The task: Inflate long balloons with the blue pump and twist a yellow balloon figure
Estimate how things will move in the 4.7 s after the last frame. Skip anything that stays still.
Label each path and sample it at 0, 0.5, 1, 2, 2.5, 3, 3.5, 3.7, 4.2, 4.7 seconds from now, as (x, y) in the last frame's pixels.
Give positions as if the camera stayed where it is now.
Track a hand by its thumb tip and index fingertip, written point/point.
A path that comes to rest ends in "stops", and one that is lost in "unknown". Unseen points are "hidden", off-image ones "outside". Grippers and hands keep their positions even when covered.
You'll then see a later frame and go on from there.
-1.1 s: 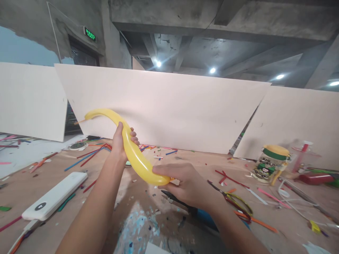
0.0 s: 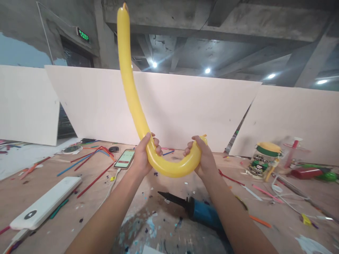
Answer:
long yellow balloon: (140, 123) (161, 128) (156, 133) (166, 131) (165, 132) (131, 117) (150, 127) (153, 126) (161, 128) (150, 133)
left hand: (150, 132)/(153, 135) (168, 142)/(170, 148) (166, 140)/(168, 146) (177, 150)/(179, 146) (176, 149)/(176, 147) (151, 134)/(149, 125) (160, 157)/(163, 142) (161, 164)/(164, 142) (168, 167)/(169, 156) (170, 148)/(165, 150)
right hand: (197, 136)/(195, 139) (191, 136)/(184, 140) (178, 141)/(175, 146) (186, 142)/(179, 146) (176, 144)/(176, 142) (192, 136)/(191, 137) (176, 159)/(163, 175) (173, 159)/(161, 171) (172, 163)/(164, 174) (165, 162)/(162, 159)

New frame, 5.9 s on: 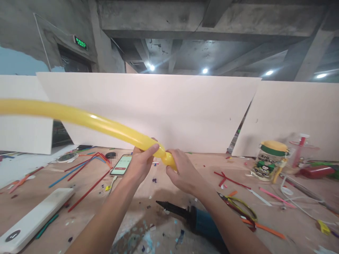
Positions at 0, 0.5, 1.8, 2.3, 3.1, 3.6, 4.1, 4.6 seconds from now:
long yellow balloon: (119, 131) (123, 115) (164, 134) (153, 138) (140, 140) (183, 144) (192, 148) (193, 160)
left hand: (159, 145)/(154, 141) (152, 143)/(147, 134) (158, 157)/(171, 143) (152, 151)/(170, 141) (151, 145)/(155, 137) (160, 158)/(160, 143) (161, 164)/(165, 151) (167, 189)/(176, 187)
right hand: (169, 167)/(165, 156) (171, 167)/(167, 154) (174, 156)/(169, 152) (169, 162)/(163, 158) (151, 181)/(159, 159) (168, 153)/(170, 153) (173, 153)/(174, 156) (170, 172)/(171, 167)

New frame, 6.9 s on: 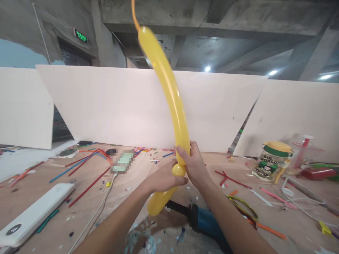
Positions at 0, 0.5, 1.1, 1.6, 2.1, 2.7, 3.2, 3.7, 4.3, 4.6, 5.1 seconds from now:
long yellow balloon: (182, 140) (186, 144) (179, 144) (176, 141) (168, 176) (186, 170) (175, 143) (174, 152) (177, 166) stops
left hand: (187, 181)/(188, 169) (187, 169)/(189, 161) (180, 152)/(190, 159) (175, 150)/(181, 156) (175, 171)/(178, 175) (168, 162)/(179, 148) (175, 149)/(177, 147) (170, 146)/(168, 135) (176, 155)/(168, 141) (171, 151)/(170, 145) (175, 157)/(178, 154)
right hand: (179, 145)/(183, 146) (195, 135)/(190, 139) (185, 141)/(179, 141) (178, 154)/(174, 157) (175, 165)/(172, 168) (183, 148)/(182, 157) (175, 158)/(172, 161) (180, 147)/(176, 152) (174, 155)/(169, 152) (176, 154)/(172, 153) (179, 155)/(173, 153)

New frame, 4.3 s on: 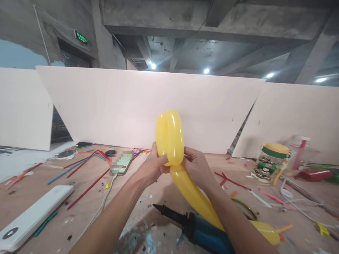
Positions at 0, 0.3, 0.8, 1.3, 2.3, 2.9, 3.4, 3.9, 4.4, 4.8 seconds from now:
long yellow balloon: (177, 168) (179, 168) (178, 170) (178, 168) (203, 140) (191, 147) (181, 151) (171, 160) (171, 155) (164, 144)
left hand: (177, 156)/(168, 142) (171, 153)/(170, 147) (175, 158)/(178, 156) (177, 161)/(180, 158) (180, 154)/(183, 154) (181, 156)/(183, 156) (178, 156)/(185, 158) (175, 161)/(181, 165) (176, 165)/(184, 162) (172, 149)/(173, 152)
right hand: (174, 156)/(170, 154) (176, 155)/(172, 154) (179, 156)/(173, 155) (183, 156)/(176, 158) (189, 148)/(197, 134) (191, 148)/(205, 130) (181, 156)/(176, 147) (175, 163)/(170, 161) (181, 159)/(176, 157) (180, 154)/(178, 156)

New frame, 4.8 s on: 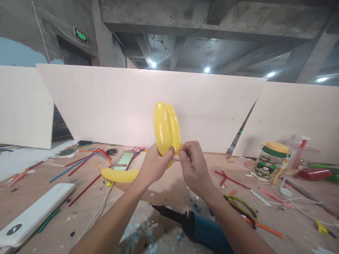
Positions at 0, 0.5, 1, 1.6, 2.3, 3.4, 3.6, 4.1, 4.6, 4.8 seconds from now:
long yellow balloon: (166, 143) (157, 140) (165, 142) (171, 141) (178, 149) (110, 129) (146, 145) (147, 156) (149, 157) (150, 158)
left hand: (174, 147)/(174, 151) (163, 138)/(163, 143) (172, 152)/(176, 151) (178, 155)/(180, 150) (177, 150)/(183, 147) (95, 123)/(131, 123) (135, 128)/(149, 133) (138, 136)/(147, 144) (141, 138)/(148, 146) (141, 138)/(149, 145)
right hand: (181, 153)/(179, 155) (180, 157)/(177, 158) (192, 144)/(190, 145) (174, 152)/(168, 150) (173, 157)/(175, 161) (160, 181)/(155, 168) (158, 174)/(161, 171) (159, 173)/(166, 175) (161, 173)/(168, 173) (161, 172)/(168, 173)

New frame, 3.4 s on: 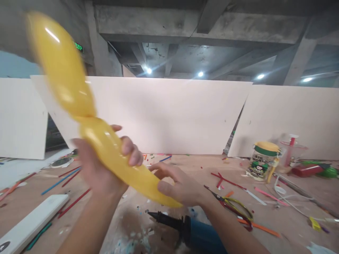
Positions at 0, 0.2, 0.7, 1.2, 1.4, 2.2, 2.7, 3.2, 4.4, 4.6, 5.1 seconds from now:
long yellow balloon: (101, 138) (139, 151) (141, 162) (143, 163) (143, 164) (148, 156) (149, 157) (151, 157) (155, 156) stops
left hand: (85, 133)/(122, 131) (127, 136)/(141, 140) (131, 142)/(141, 150) (134, 145)/(141, 152) (134, 144)/(142, 151) (142, 143)/(145, 139) (140, 144)/(144, 141) (147, 142)/(147, 143) (147, 146)/(146, 144) (150, 145)/(145, 147) (122, 137)/(128, 137)
right hand: (152, 187)/(148, 174) (151, 180)/(156, 177) (153, 179)/(160, 180) (155, 178)/(163, 178) (155, 177)/(163, 178) (163, 176)/(166, 178) (166, 177)/(164, 179) (169, 172)/(170, 176) (173, 169)/(170, 172) (168, 172)/(167, 165) (172, 165)/(179, 176)

